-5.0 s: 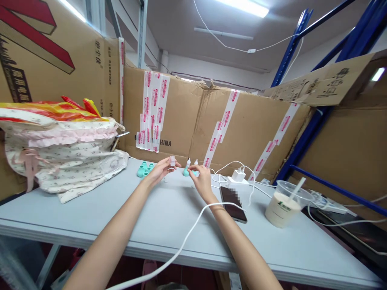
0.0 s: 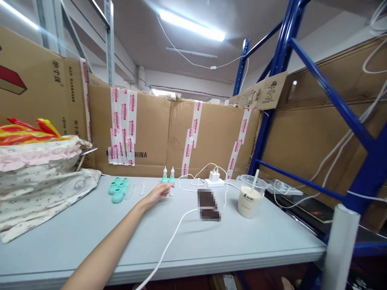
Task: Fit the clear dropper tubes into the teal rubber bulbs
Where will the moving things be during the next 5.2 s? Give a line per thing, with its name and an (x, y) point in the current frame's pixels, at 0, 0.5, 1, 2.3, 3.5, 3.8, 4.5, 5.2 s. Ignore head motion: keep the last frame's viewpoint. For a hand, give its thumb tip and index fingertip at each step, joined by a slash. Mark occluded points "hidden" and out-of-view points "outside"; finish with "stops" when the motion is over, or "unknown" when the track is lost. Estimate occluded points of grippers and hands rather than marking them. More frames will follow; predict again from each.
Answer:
clear dropper tube: hidden hidden hidden (168, 185) (171, 185) (172, 187) (173, 191) (178, 182)
small clear plastic insert: (171, 194) (171, 194) (171, 194) (174, 181) (174, 184) (175, 186) (175, 191) hidden
left hand: (170, 184)/(174, 188) (166, 179)/(169, 185) (158, 174)/(161, 181) (171, 187)/(170, 187) (171, 186)/(172, 188) (171, 189)/(173, 191) (172, 192)/(174, 193) (135, 184)/(129, 175)

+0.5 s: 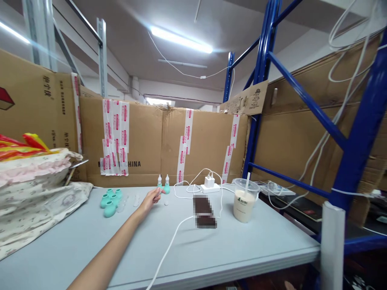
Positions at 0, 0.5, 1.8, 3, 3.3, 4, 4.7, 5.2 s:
clear dropper tube: hidden hidden (163, 194) (166, 194) (167, 195) (168, 200) (172, 191) (168, 193)
small clear plastic insert: (166, 203) (166, 203) (169, 189) (169, 192) (170, 195) (170, 200) hidden hidden
left hand: (161, 188)/(164, 194) (152, 184)/(156, 190) (166, 196)/(165, 196) (165, 195)/(167, 197) (166, 198)/(168, 200) (167, 201)/(169, 202) (128, 195)/(122, 186) (110, 198)/(104, 197)

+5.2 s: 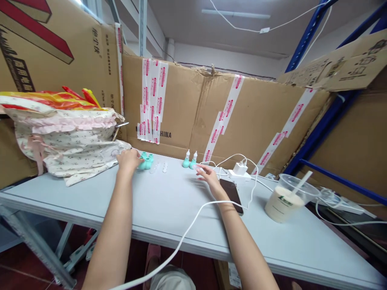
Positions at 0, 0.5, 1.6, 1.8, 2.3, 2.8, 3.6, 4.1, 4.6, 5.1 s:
clear dropper tube: (198, 168) (198, 173) (194, 181) (194, 180) (197, 161) (203, 162) (194, 160) stops
teal rubber bulb: (141, 165) (185, 176) (190, 180) (191, 179) (194, 170) (199, 173) (193, 168) stops
left hand: (145, 160)/(140, 158) (188, 178)/(191, 170) (192, 184)/(190, 181) (193, 183)/(192, 180) (188, 164)/(194, 162) (178, 157)/(180, 156) (165, 156)/(163, 155) (162, 156)/(159, 153) (141, 154)/(137, 151) (136, 155)/(133, 152)
right hand: (198, 170)/(196, 166) (197, 172)/(197, 168) (193, 183)/(193, 182) (193, 181)/(194, 179) (190, 173)/(189, 169) (195, 172)/(196, 170) (193, 169)/(196, 163) (194, 171)/(196, 164) (192, 165)/(192, 160) (165, 169)/(166, 169)

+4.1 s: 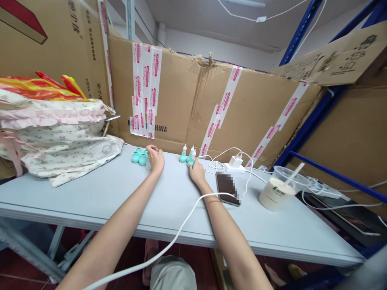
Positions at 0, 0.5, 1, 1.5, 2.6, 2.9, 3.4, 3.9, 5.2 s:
clear dropper tube: hidden hidden hidden (165, 144) (142, 142) (140, 143) (176, 153) (186, 162) hidden
left hand: (158, 151)/(155, 148) (136, 150)/(132, 147) (131, 150)/(127, 148) (163, 143)/(165, 145) (142, 140)/(143, 141) (140, 140)/(142, 142) (175, 153)/(176, 152) (186, 162)/(187, 163) (185, 162)/(189, 159)
right hand: (191, 166)/(193, 158) (190, 160)/(190, 154) (162, 165)/(163, 164) (168, 143)/(169, 144) (159, 154)/(160, 153) (157, 158)/(158, 158) (180, 148)/(179, 150) (189, 159)/(188, 160) (189, 163)/(187, 161)

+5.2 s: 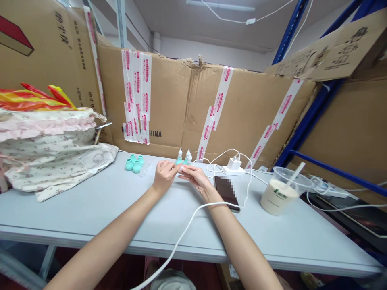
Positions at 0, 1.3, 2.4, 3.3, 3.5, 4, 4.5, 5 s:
clear dropper tube: hidden (114, 156) (150, 147) (163, 155) (182, 175) hidden hidden hidden
small clear plastic insert: hidden hidden hidden (171, 159) (187, 171) hidden hidden hidden
left hand: (178, 168)/(183, 165) (119, 161)/(113, 156) (150, 148)/(152, 148) (164, 157)/(165, 164) (183, 174)/(182, 182) (186, 177)/(186, 182) (185, 170)/(184, 182) (186, 172)/(180, 183)
right hand: (183, 169)/(180, 166) (190, 169)/(191, 167) (153, 141)/(152, 142) (171, 159)/(171, 161) (188, 169)/(189, 171) (185, 175)/(183, 175) stops

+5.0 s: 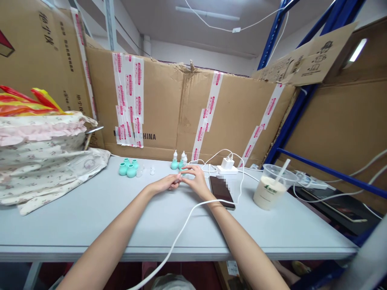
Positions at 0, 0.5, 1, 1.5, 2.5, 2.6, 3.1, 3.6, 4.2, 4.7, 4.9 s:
clear dropper tube: hidden (178, 171) (179, 173) (181, 172) (182, 173) (182, 172) (185, 177) (187, 182) (185, 173) stops
small clear plastic insert: hidden (186, 179) (186, 175) (188, 168) (185, 172) (186, 172) (188, 176) (190, 181) hidden hidden hidden
left hand: (182, 174)/(177, 184) (178, 167)/(177, 176) (180, 171)/(177, 178) (182, 173)/(178, 180) (182, 175)/(182, 174) (182, 175)/(183, 175) (185, 179)/(185, 179) (186, 184)/(187, 185) (184, 179)/(186, 170) (136, 160)/(128, 152) (121, 164)/(114, 161)
right hand: (180, 178)/(180, 174) (186, 176)/(185, 169) (186, 177)/(185, 170) (188, 170)/(187, 167) (185, 172)/(186, 171) (186, 173)/(186, 171) (188, 177)/(184, 176) (192, 182)/(188, 185) (185, 176)/(187, 170) (190, 171)/(191, 169) (190, 171)/(190, 169)

